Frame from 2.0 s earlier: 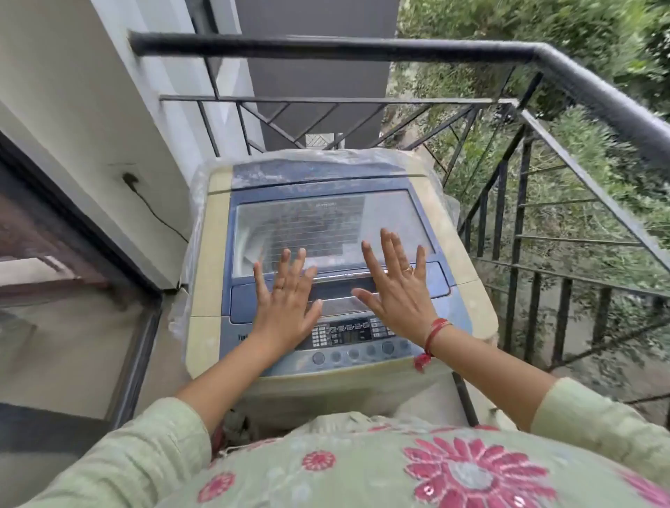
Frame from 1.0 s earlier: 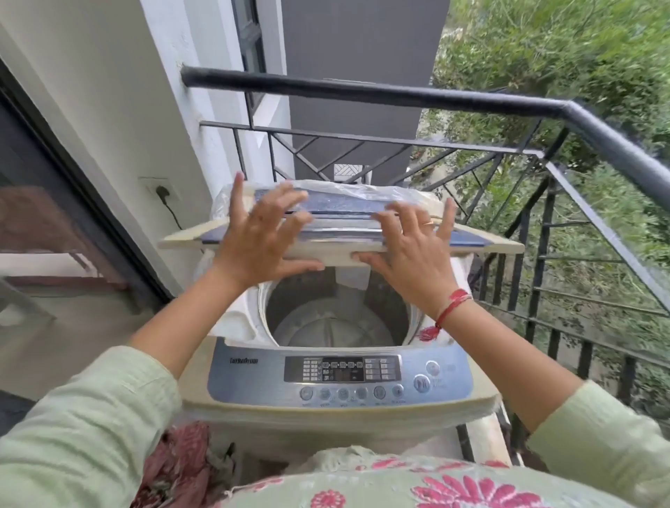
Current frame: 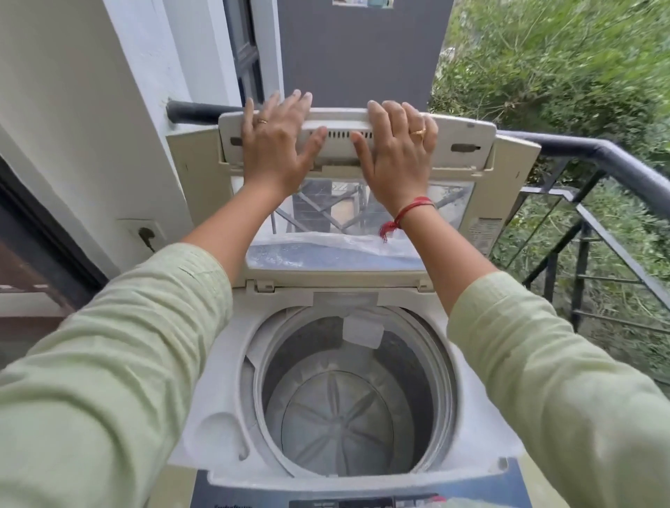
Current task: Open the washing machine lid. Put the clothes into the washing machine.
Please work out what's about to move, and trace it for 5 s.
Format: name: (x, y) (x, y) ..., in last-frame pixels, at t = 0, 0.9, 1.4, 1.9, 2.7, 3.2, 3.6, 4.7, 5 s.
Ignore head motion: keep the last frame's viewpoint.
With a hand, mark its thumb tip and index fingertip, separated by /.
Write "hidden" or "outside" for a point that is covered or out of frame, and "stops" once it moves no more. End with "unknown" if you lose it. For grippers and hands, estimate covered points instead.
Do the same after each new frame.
washing machine lid: (348, 199) (347, 205) (350, 213) (202, 272) stops
left hand: (323, 127)/(306, 98) (304, 191)/(295, 126) (298, 202)/(278, 134) (172, 422)/(118, 382) outside outside outside outside outside
right hand: (360, 132)/(376, 115) (361, 173)/(379, 125) (357, 187)/(382, 130) (286, 424)/(299, 356) outside outside/(168, 482) outside outside outside

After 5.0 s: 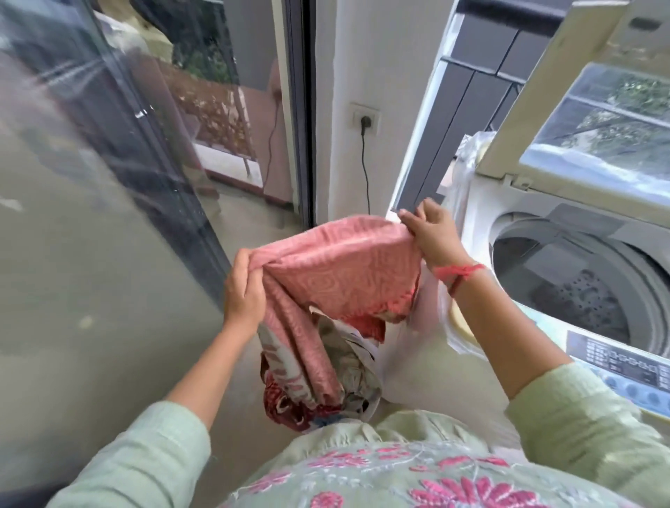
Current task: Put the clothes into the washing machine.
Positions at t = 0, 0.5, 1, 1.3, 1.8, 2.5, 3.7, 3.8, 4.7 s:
red leaf-patterned curtain: (330, 299) (311, 320) (332, 285) (321, 286) (276, 273) (358, 269) (330, 241) (335, 258) (328, 213)
left hand: (256, 264)/(263, 264) (219, 260)/(228, 270) (325, 227)/(303, 193) (271, 163)/(295, 164) (59, 138)/(78, 143) (365, 116)/(366, 85) (275, 92)/(303, 99) (354, 137)/(341, 115) (283, 91)/(285, 93)
right hand: (399, 212)/(422, 220) (381, 285)/(384, 273) (343, 155)/(344, 136) (374, 252)/(371, 237) (387, 199)/(383, 215) (395, 114)/(408, 102) (400, 44)/(412, 92) (368, 78)/(396, 121) (371, 30)/(370, 35)

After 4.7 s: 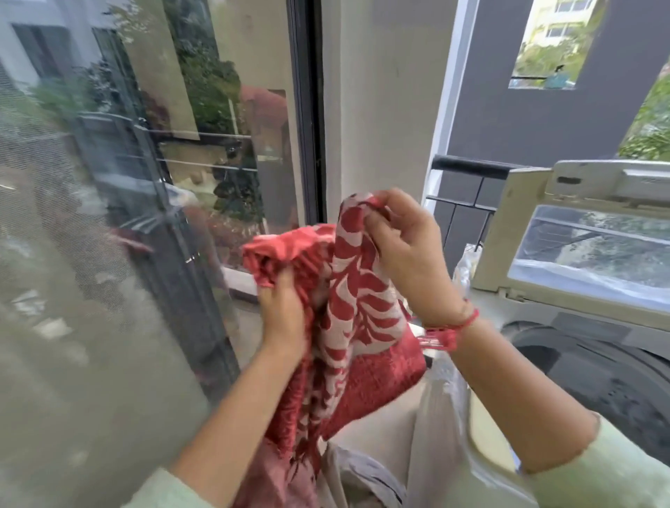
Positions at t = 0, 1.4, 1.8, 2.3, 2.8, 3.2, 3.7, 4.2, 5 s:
red leaf-patterned curtain: (335, 335) (410, 304) (468, 315) (587, 341) (439, 412) (402, 459) (470, 330) (426, 402) (474, 367)
left hand: (297, 251)/(298, 249) (444, 252)/(415, 216) (561, 257)/(547, 219) (643, 383)/(571, 313) (468, 359)/(455, 330) (422, 471)/(399, 402) (502, 315)/(506, 294) (555, 371)/(530, 340) (516, 347)/(515, 330)
right hand: (354, 219)/(354, 223) (431, 181)/(432, 186) (558, 249)/(546, 235) outside (538, 361)/(527, 322) (448, 395)/(449, 376) (589, 304)/(573, 287) (602, 403)/(590, 392) (631, 334)/(591, 316)

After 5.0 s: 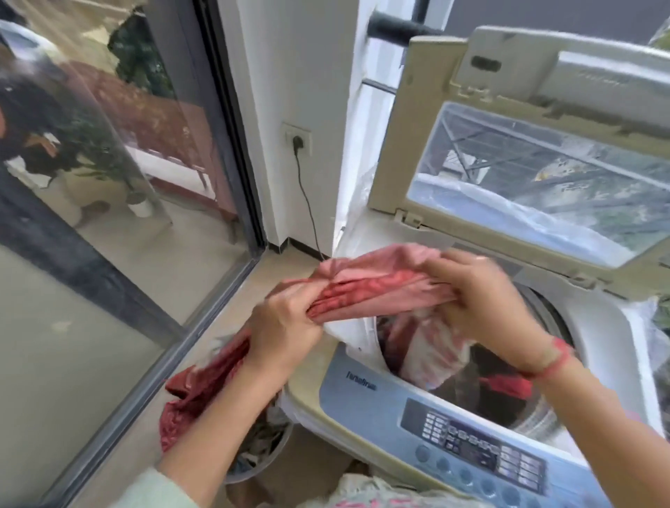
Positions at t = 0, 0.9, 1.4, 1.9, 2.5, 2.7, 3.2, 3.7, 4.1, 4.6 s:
red leaf-patterned curtain: (351, 293) (267, 368) (363, 287) (325, 317) (361, 291) (508, 260) (430, 356) stops
left hand: (335, 293)/(339, 273) (266, 392)/(256, 318) (443, 288)/(467, 246) (278, 351)/(272, 256) (316, 282)/(332, 261) (451, 275)/(465, 274) (416, 350)/(415, 333) (243, 300)/(233, 281) (136, 365)/(138, 355) (196, 344)/(196, 330)
right hand: (455, 294)/(427, 265) (286, 329)/(290, 318) (582, 297)/(572, 256) (360, 335)/(355, 251) (423, 272)/(405, 256) (622, 251)/(618, 230) (498, 350)/(486, 334) (358, 282)/(348, 268) (220, 300)/(204, 291) (247, 324)/(245, 319)

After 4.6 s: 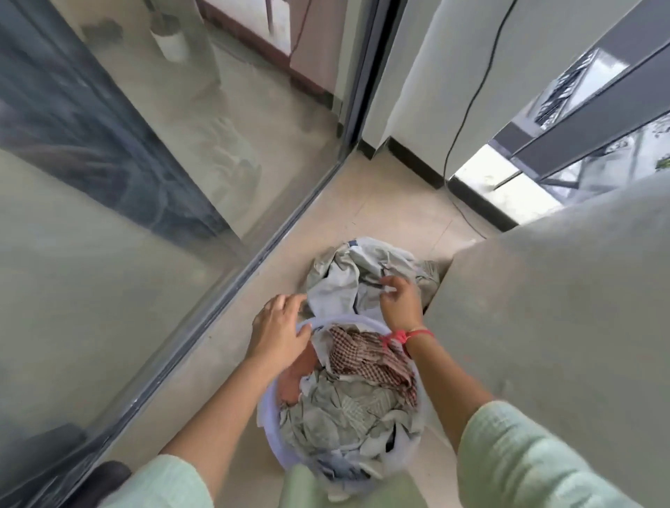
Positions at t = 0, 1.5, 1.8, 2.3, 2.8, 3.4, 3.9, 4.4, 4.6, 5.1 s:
beige cloth with blue patch: (361, 278) hidden hidden hidden hidden hidden outside outside outside outside

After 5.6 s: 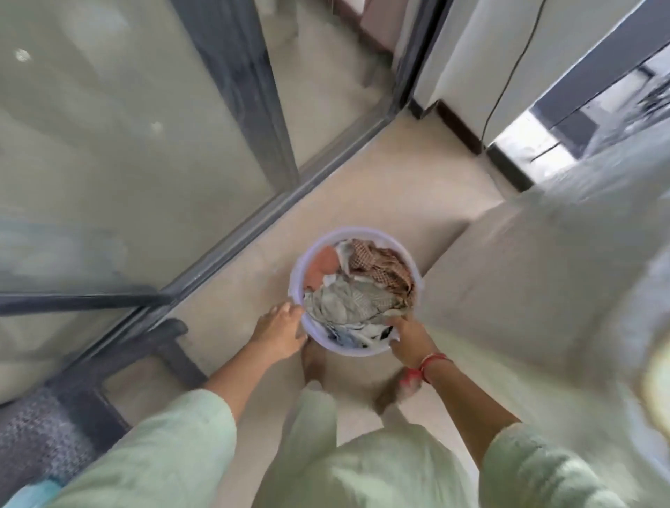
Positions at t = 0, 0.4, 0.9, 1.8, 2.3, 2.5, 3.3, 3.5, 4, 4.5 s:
brown checked cloth: (379, 267) (379, 267) (370, 312) (398, 297) (373, 319) (374, 302) (463, 317) outside hidden hidden
white towel: (343, 255) (343, 255) (343, 255) (368, 252) (345, 268) (362, 264) (404, 221) (438, 161) hidden outside
left hand: (306, 329)/(303, 301) (331, 305)/(334, 279) (347, 277)/(350, 250) (362, 278)/(361, 277) (331, 287)/(332, 264) (318, 312)/(308, 251) (449, 160)/(408, 147) unknown
right hand: (395, 341)/(386, 321) (400, 280)/(399, 261) (398, 321)/(391, 315) (431, 304)/(424, 282) (352, 278)/(349, 269) (381, 275)/(380, 257) (471, 222)/(452, 146) unknown

